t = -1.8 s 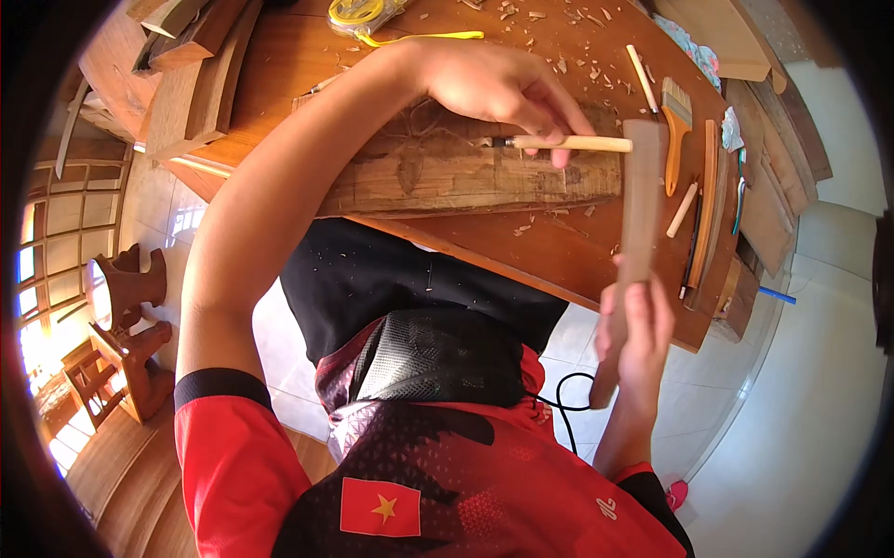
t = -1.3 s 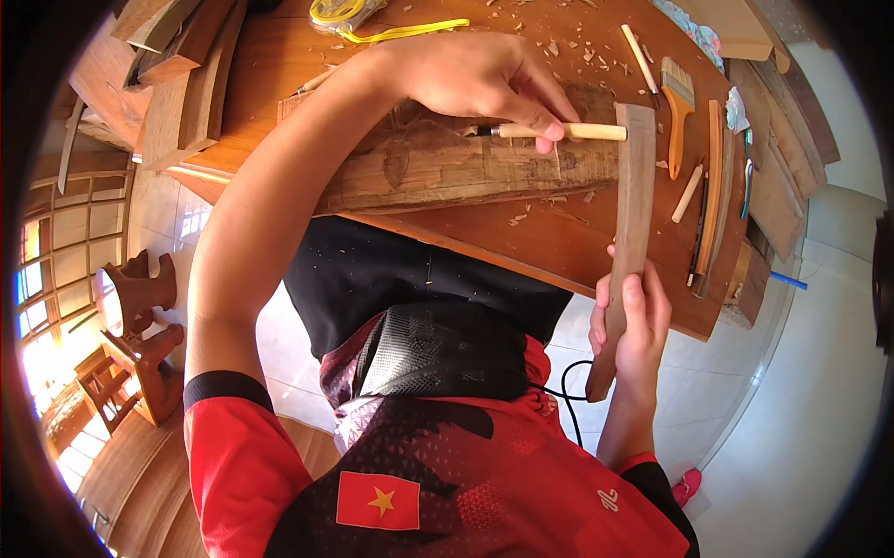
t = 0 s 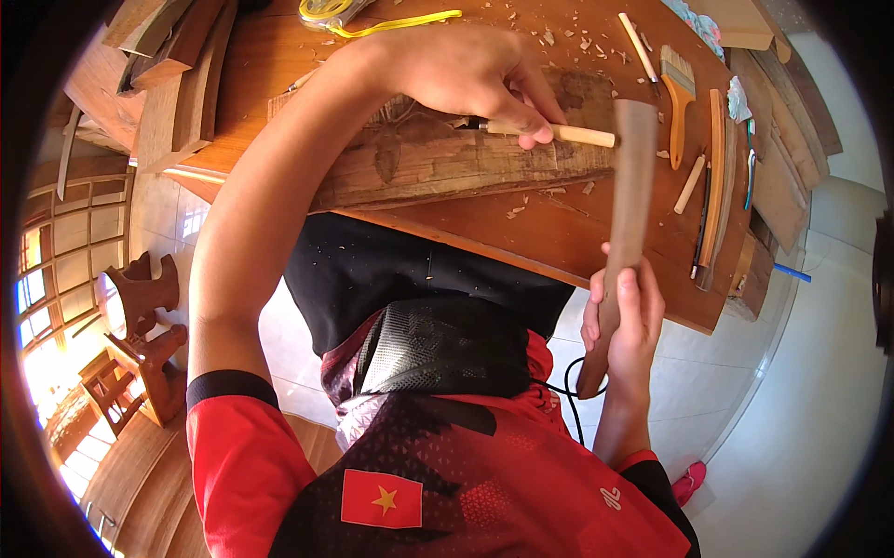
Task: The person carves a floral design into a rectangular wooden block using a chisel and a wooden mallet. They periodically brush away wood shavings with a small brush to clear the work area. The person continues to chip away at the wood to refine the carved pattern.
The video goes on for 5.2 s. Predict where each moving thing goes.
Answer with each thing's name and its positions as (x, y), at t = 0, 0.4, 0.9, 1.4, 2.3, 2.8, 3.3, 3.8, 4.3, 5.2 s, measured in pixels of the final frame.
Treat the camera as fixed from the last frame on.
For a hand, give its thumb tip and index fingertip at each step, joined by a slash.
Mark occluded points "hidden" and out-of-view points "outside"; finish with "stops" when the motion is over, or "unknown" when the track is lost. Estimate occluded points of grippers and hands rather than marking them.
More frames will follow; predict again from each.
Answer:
chisel with pale wooden handle: (542, 131) (511, 56) (456, 59) (466, 73) (468, 88) (397, 85) (430, 102) (449, 100) (455, 97) (461, 105)
long flat wooden mallet stick: (626, 244) (634, 238) (628, 231) (646, 220) (618, 105) (610, 117) (606, 118) (603, 127) (606, 132) (594, 139)
left hand: (536, 131)/(544, 129) (499, 72)/(519, 73) (436, 82)/(450, 65) (443, 92)/(453, 90) (461, 108)/(468, 84) (395, 99)/(408, 79) (414, 117)/(427, 111) (442, 129)/(458, 101) (451, 123)/(452, 99) (452, 130)/(454, 98)
right hand: (627, 268)/(603, 247) (641, 264)/(613, 242) (634, 263)/(605, 241) (648, 263)/(619, 236) (616, 207)/(639, 124) (640, 218)/(649, 155) (641, 222)/(653, 154) (637, 237)/(652, 162) (639, 239)/(657, 161) (631, 256)/(654, 171)

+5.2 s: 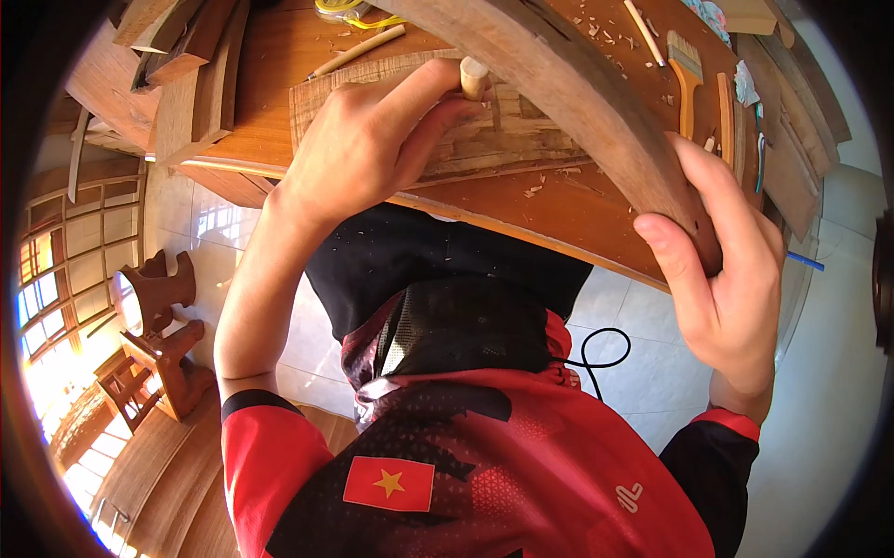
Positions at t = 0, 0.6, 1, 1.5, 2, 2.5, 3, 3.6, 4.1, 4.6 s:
chisel with pale wooden handle: (475, 88) (468, 91) (380, 58) (431, 83) (457, 78) (470, 70) (470, 72) (400, 53) (526, 40) (475, 41)
long flat wooden mallet stick: (601, 114) (568, 101) (611, 86) (592, 105) (618, 111) (670, 114) (613, 111) (576, 76) (662, 121) (663, 127)
left hand: (467, 112)/(467, 82) (457, 112)/(455, 91) (384, 66)/(395, 51) (429, 100)/(441, 81) (449, 101)/(446, 80) (442, 89)/(456, 69) (444, 93)/(457, 72) (403, 56)/(413, 43) (534, 40)/(531, 54) (472, 50)/(480, 44)
right hand: (642, 223)/(660, 142) (616, 193)/(634, 115) (635, 177)/(650, 104) (635, 190)/(646, 120) (650, 199)/(660, 127) (678, 194)/(690, 114) (634, 176)/(650, 97) (605, 153)/(623, 78) (661, 173)/(661, 137) (664, 188)/(659, 155)

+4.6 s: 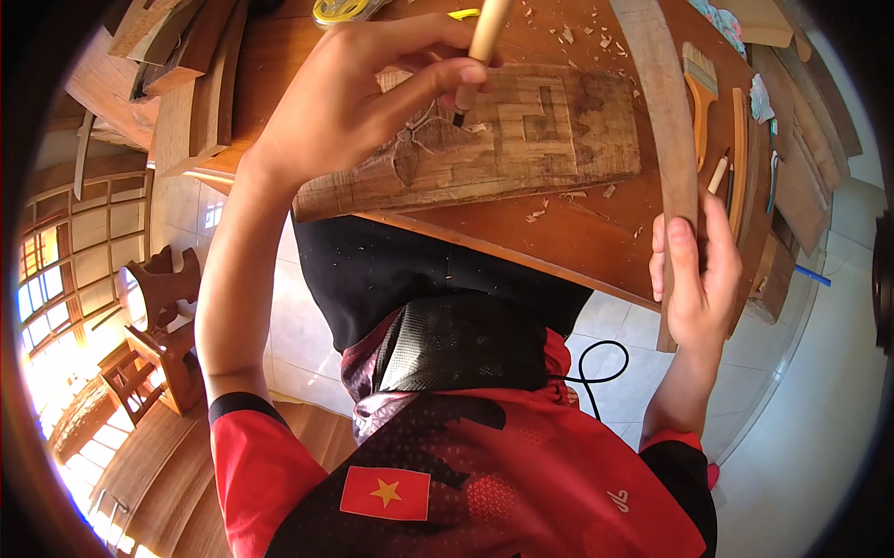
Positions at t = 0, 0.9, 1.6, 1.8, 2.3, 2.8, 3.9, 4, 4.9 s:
chisel with pale wooden handle: (478, 59) (466, 56) (474, 103) (432, 105) (360, 132) (398, 113) (473, 97) (477, 99) (414, 77)
long flat wooden mallet stick: (676, 153) (667, 119) (619, 119) (540, 141) (631, 123) (644, 129) (613, 117) (682, 104) (598, 130)
left hand: (474, 70)/(483, 61) (445, 84)/(453, 75) (455, 121)/(459, 103) (427, 132)/(430, 115) (363, 139)/(381, 114) (396, 130)/(414, 122) (442, 126)/(451, 99) (458, 117)/(463, 95) (400, 104)/(418, 83)
right hand: (672, 219)/(669, 181) (666, 212)/(672, 156) (650, 216)/(666, 132) (603, 236)/(625, 149) (640, 227)/(661, 159) (653, 221)/(668, 149) (658, 213)/(664, 117) (665, 207)/(677, 122) (625, 231)/(648, 170)

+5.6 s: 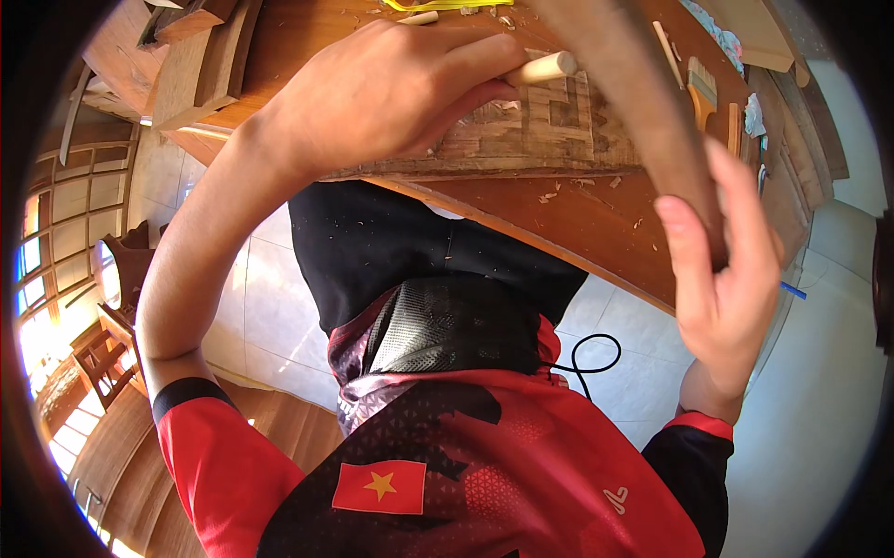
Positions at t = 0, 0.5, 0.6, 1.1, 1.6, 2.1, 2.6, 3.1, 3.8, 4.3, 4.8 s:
chisel with pale wooden handle: (517, 77) (507, 61) (490, 52) (435, 32) (460, 33) (473, 25) (582, 55) (591, 79) (594, 90) (585, 99) (574, 102)
long flat wooden mallet stick: (659, 123) (644, 122) (649, 118) (646, 112) (641, 112) (659, 113) (662, 188) (641, 205) (668, 190) (664, 193) (672, 196)
left hand: (494, 92)/(499, 67) (485, 80)/(497, 62) (463, 67)/(479, 50) (422, 50)/(434, 30) (445, 57)/(458, 31) (468, 49)/(479, 27) (579, 70)/(596, 47) (579, 90)/(596, 73) (577, 92)/(596, 77) (570, 99)/(582, 87) (557, 111)/(569, 93)
right hand: (672, 196)/(690, 131) (644, 174)/(669, 106) (653, 170)/(676, 102) (653, 188)/(670, 134) (648, 186)/(669, 120) (662, 188)/(676, 135) (659, 225)/(656, 200) (642, 232)/(635, 208) (669, 218)/(654, 195) (676, 215)/(654, 192) (666, 217)/(643, 194)

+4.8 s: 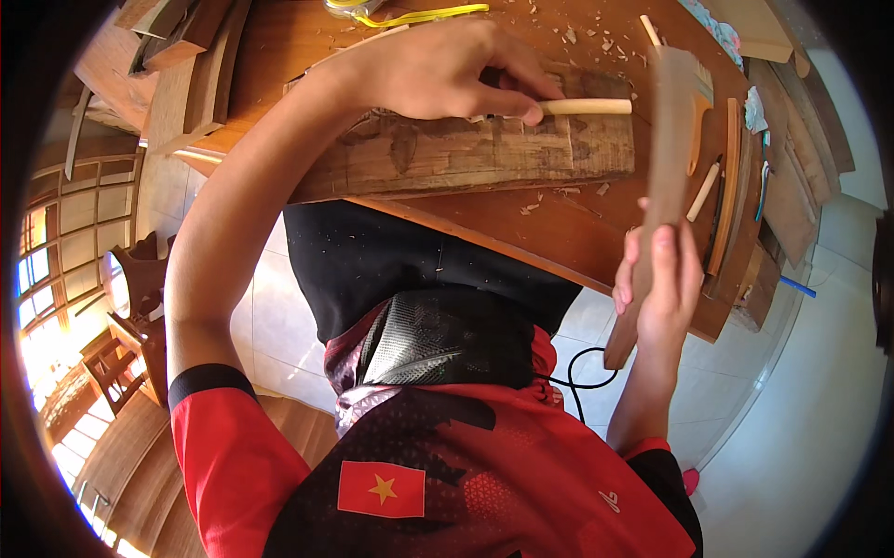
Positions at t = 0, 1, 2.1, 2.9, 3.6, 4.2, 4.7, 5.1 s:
chisel with pale wooden handle: (555, 107) (352, 33) (359, 21) (569, 88) (576, 111) (569, 122) (535, 44) (405, 15)
long flat wooden mallet stick: (665, 202) (505, 82) (659, 70) (654, 160) (688, 169) (692, 193) (678, 181) (538, 105)
left hand: (536, 118)/(550, 98) (359, 49)/(384, 30) (371, 37)/(385, 47) (552, 103)/(557, 90) (551, 113)/(578, 117) (547, 129)/(565, 121) (517, 55)/(525, 63) (408, 20)/(421, 16)
right hand: (659, 225)/(635, 201) (476, 136)/(522, 89) (642, 71)/(667, 63) (647, 191)/(642, 173) (685, 216)/(668, 192) (678, 238)/(657, 220) (660, 231)/(641, 212) (534, 160)/(539, 112)

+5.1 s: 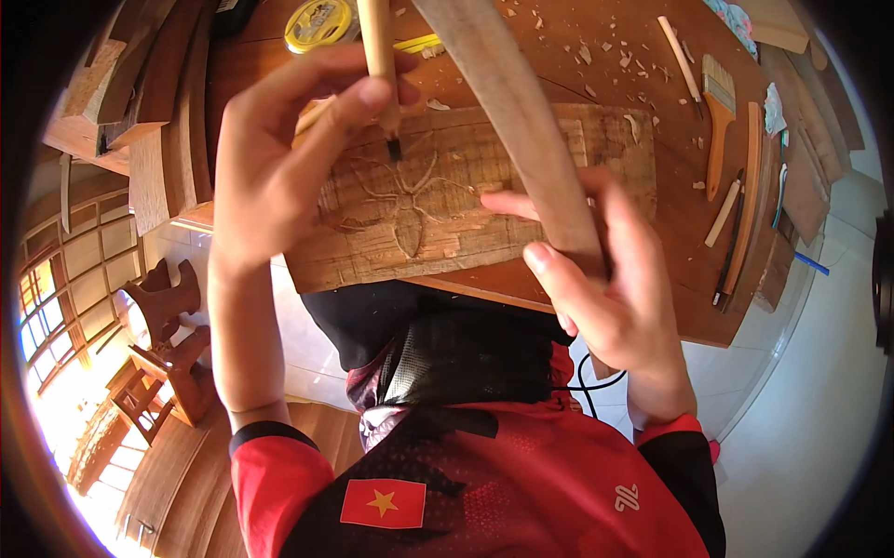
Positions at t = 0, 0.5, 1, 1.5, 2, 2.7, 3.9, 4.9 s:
chisel with pale wooden handle: (381, 73) (384, 98) (373, 101) (375, 101) (363, 97) (352, 108) (597, 188) (591, 170)
long flat wooden mallet stick: (552, 174) (530, 160) (519, 161) (518, 156) (484, 144) (506, 147) (700, 260) (750, 272)
left hand: (386, 88)/(401, 65) (381, 134)/(397, 107) (376, 139)/(392, 108) (373, 140)/(391, 111) (363, 134)/(382, 109) (366, 149)/(385, 116) (566, 198)/(597, 178) (554, 167)/(580, 163)
right hand: (549, 247)/(553, 180) (509, 209)/(515, 157) (505, 210)/(508, 145) (512, 213)/(508, 151) (475, 203)/(499, 142) (514, 214)/(542, 141) (699, 325)/(669, 275) (719, 312)/(678, 283)

